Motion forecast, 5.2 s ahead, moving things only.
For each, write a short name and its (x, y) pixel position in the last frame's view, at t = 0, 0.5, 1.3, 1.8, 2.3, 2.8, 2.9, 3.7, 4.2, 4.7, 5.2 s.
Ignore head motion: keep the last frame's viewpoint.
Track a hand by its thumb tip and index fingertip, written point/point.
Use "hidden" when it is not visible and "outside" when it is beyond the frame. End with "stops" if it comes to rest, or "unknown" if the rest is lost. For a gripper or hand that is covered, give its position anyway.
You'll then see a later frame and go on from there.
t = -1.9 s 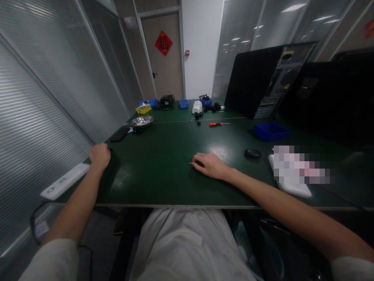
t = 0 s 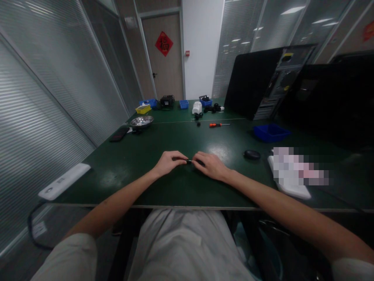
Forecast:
black pen cap: (188, 161) (187, 164) (186, 165) (185, 162) (142, 145) (108, 149) (108, 149) (108, 149) (108, 148) (108, 148) (154, 145)
left hand: (186, 163)/(188, 161) (188, 167)/(190, 165) (185, 160)/(186, 159) (186, 164)/(187, 162) (142, 148)/(143, 144) (109, 148)/(108, 146) (109, 148)/(108, 146) (109, 149)/(109, 147) (110, 149)/(109, 148) (109, 149)/(108, 151) (146, 145)/(147, 144)

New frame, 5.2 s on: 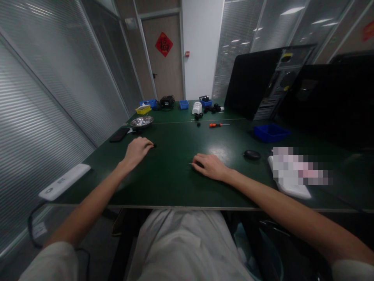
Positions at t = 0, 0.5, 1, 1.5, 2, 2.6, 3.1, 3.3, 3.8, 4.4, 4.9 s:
black pen cap: (154, 145) (186, 163) (187, 162) (188, 162) (189, 164) (188, 164) (189, 165) (190, 165) (189, 165) (188, 166) (188, 162)
left hand: (146, 145)/(148, 145) (187, 164)/(187, 163) (187, 165)/(190, 162) (187, 163)/(189, 161) (190, 166)/(191, 165) (186, 167)/(192, 165) (187, 168)/(192, 165) (187, 167)/(192, 164) (188, 167)/(193, 166) (185, 160)/(189, 161) (189, 167)/(192, 162)

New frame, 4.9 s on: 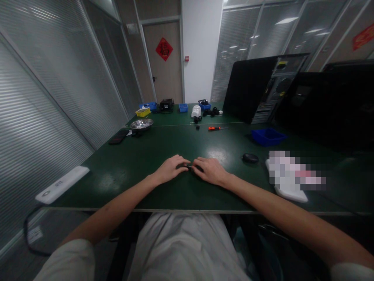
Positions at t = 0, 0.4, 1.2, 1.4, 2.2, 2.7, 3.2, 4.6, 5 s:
black pen cap: (187, 165) (182, 163) (109, 151) (109, 151) (108, 151) (108, 151) (179, 163) (188, 167) (188, 167)
left hand: (188, 170)/(191, 166) (181, 165)/(185, 163) (110, 152)/(110, 150) (109, 152)/(110, 150) (110, 152)/(107, 152) (109, 152)/(106, 154) (177, 164)/(178, 164) (187, 169)/(190, 167) (188, 169)/(191, 168)

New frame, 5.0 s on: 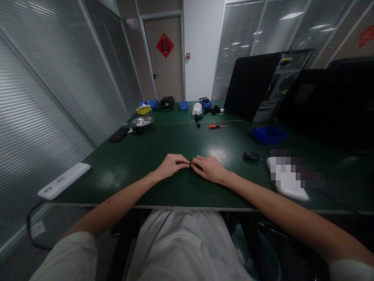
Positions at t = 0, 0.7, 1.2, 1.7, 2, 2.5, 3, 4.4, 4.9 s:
black pen cap: (188, 165) (188, 164) (185, 162) (123, 147) (112, 149) (109, 149) (109, 149) hidden (119, 147)
left hand: (189, 167)/(191, 165) (185, 162)/(190, 159) (185, 164)/(189, 162) (125, 148)/(126, 145) (112, 152)/(112, 149) (110, 150)/(110, 148) (109, 150)/(109, 150) unknown
right hand: (193, 167)/(193, 166) (193, 166)/(195, 166) (194, 166)/(194, 165) (194, 166)/(195, 166) (193, 165)/(195, 165) (194, 166)/(195, 166) (194, 166)/(195, 166) (170, 204)/(153, 190) unknown

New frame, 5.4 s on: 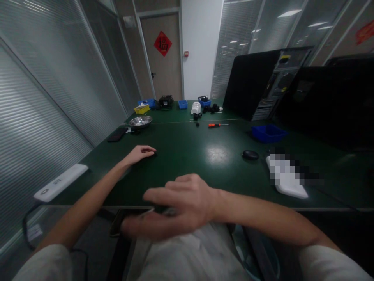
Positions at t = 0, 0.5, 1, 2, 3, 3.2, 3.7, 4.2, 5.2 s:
black pen with silver tip: (162, 209) (197, 164) (197, 164) (195, 165) (194, 164) (194, 164) (194, 164) stops
black pen cap: (154, 153) (186, 163) (185, 165) (185, 164) (184, 163) (184, 161) (184, 163) (183, 161) (109, 149)
left hand: (155, 154)/(156, 152) (185, 162)/(187, 163) (185, 166)/(187, 164) (184, 165)/(186, 163) (185, 164)/(187, 163) (183, 160)/(186, 160) (182, 161)/(187, 160) (182, 165)/(186, 162) (112, 150)/(110, 146)
right hand: (158, 205)/(149, 198) (192, 166)/(192, 166) (193, 166)/(194, 166) (190, 166)/(191, 166) (189, 166)/(190, 165) (189, 166)/(190, 165) (190, 165)/(191, 165) stops

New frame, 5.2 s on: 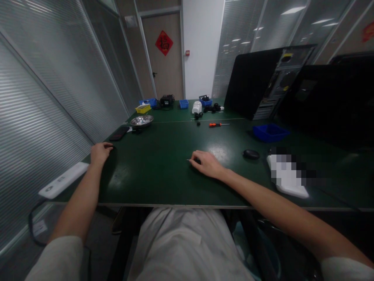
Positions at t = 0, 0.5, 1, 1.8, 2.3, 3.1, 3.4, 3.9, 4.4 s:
black pen cap: (112, 148) (112, 147) (112, 147) (113, 148) (112, 148) (144, 149) (158, 149) (185, 158) (186, 161)

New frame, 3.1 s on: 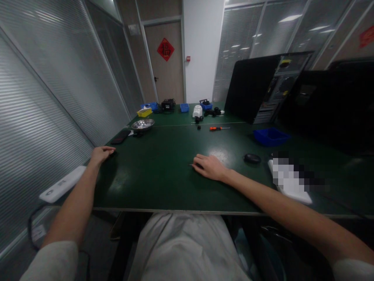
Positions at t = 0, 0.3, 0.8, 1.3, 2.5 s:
black pen cap: (145, 152) (159, 153) (186, 162) (187, 166) (187, 166)

